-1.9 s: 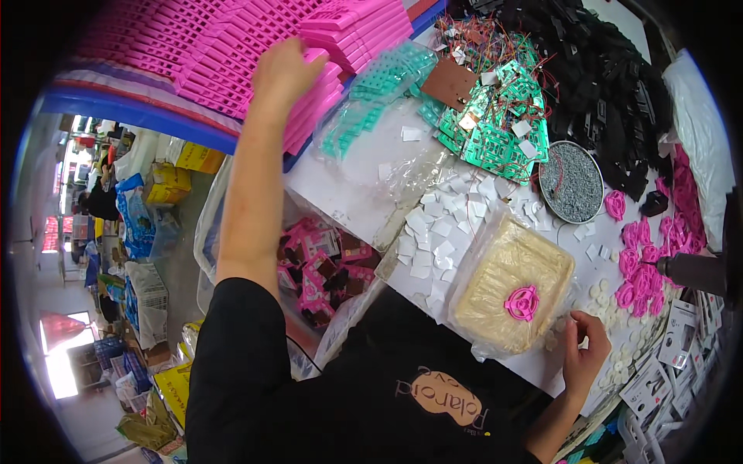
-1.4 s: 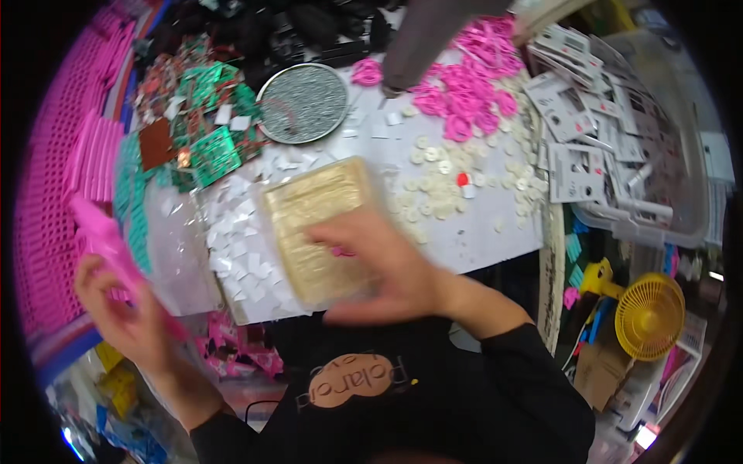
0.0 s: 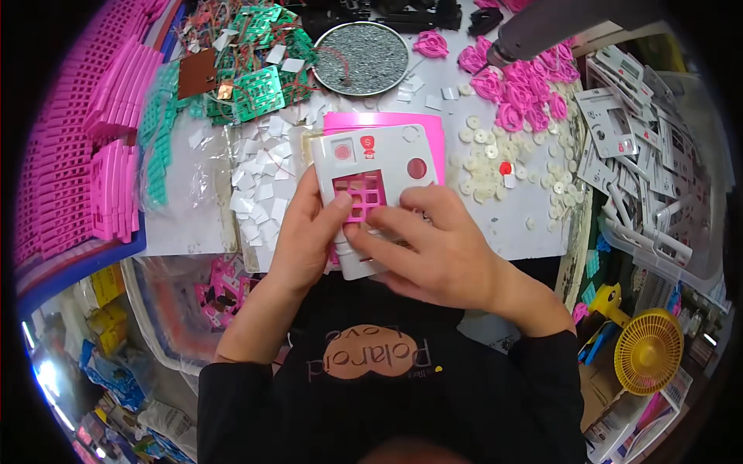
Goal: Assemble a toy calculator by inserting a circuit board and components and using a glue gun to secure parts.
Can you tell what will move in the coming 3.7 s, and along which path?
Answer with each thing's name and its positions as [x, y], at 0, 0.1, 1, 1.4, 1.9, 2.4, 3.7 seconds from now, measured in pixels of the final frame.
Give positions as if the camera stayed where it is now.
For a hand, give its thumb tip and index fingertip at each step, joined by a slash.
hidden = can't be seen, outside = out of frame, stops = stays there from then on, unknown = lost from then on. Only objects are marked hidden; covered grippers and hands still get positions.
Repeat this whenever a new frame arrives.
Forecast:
pink plastic toy housing: [389, 180] [362, 184] [349, 167] [349, 175] [350, 169] [339, 185] [343, 194]
white printed faceplate: [377, 200] [361, 201] [322, 198] [322, 205] [320, 200] [309, 215] [318, 223]
left hand: [343, 189]/[343, 152] [319, 201]/[322, 162] [267, 190]/[239, 150] [271, 195]/[244, 153] [256, 202]/[251, 165] [256, 213]/[257, 179] [262, 229]/[264, 194]
right hand: [396, 271]/[357, 235] [403, 242]/[399, 177] [386, 209]/[377, 155] [370, 224]/[368, 160] [366, 220]/[365, 157] [356, 233]/[356, 167] [363, 225]/[351, 181]

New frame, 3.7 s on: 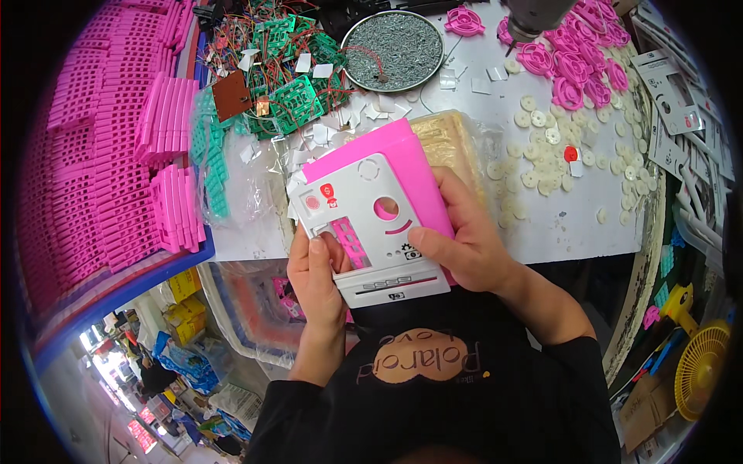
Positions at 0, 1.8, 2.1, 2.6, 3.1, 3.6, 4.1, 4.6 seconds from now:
pink plastic toy housing: [383, 203] [392, 209] [408, 188] [418, 174] [447, 192] [421, 189] stops
white printed faceplate: [369, 230] [384, 226] [400, 203] [410, 188] [447, 217] [418, 192] stops
left hand: [315, 238]/[317, 202] [292, 185]/[326, 166] [290, 185]/[334, 185] [331, 199]/[352, 212] [430, 259]/[398, 230] [360, 207]/[371, 189] [366, 232]/[381, 212] [428, 248]/[434, 215]
right hand: [410, 233]/[397, 186] [440, 287]/[436, 220] [450, 274]/[452, 200] [448, 256]/[454, 182] [456, 222]/[479, 136] [486, 197]/[468, 177] [489, 224]/[464, 198] [532, 145]/[518, 125]

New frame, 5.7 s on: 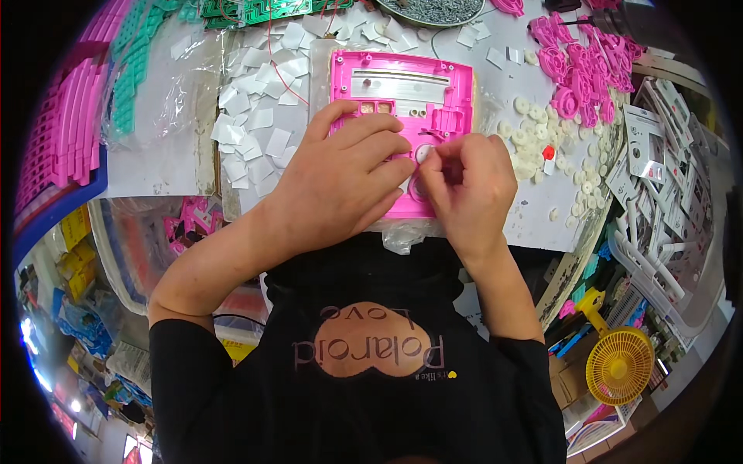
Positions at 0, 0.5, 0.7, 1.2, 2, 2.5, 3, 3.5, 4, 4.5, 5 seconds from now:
gray electric screwdriver: hidden hidden hidden hidden hidden [681, 105] [686, 172] [659, 268] [646, 228] [626, 221] [574, 244]
left hand: [388, 192]/[405, 166] [389, 192]/[425, 161] [383, 186]/[420, 161] [383, 187]/[416, 160] [434, 5]/[423, 3] outside [436, 168]/[440, 163] [434, 194]/[435, 185] [403, 219]/[420, 169] [398, 204]/[422, 166] [397, 195]/[400, 172]
right hand: [434, 154]/[445, 158] [486, 177]/[496, 176] [491, 180]/[502, 176] [511, 186]/[520, 178] unknown

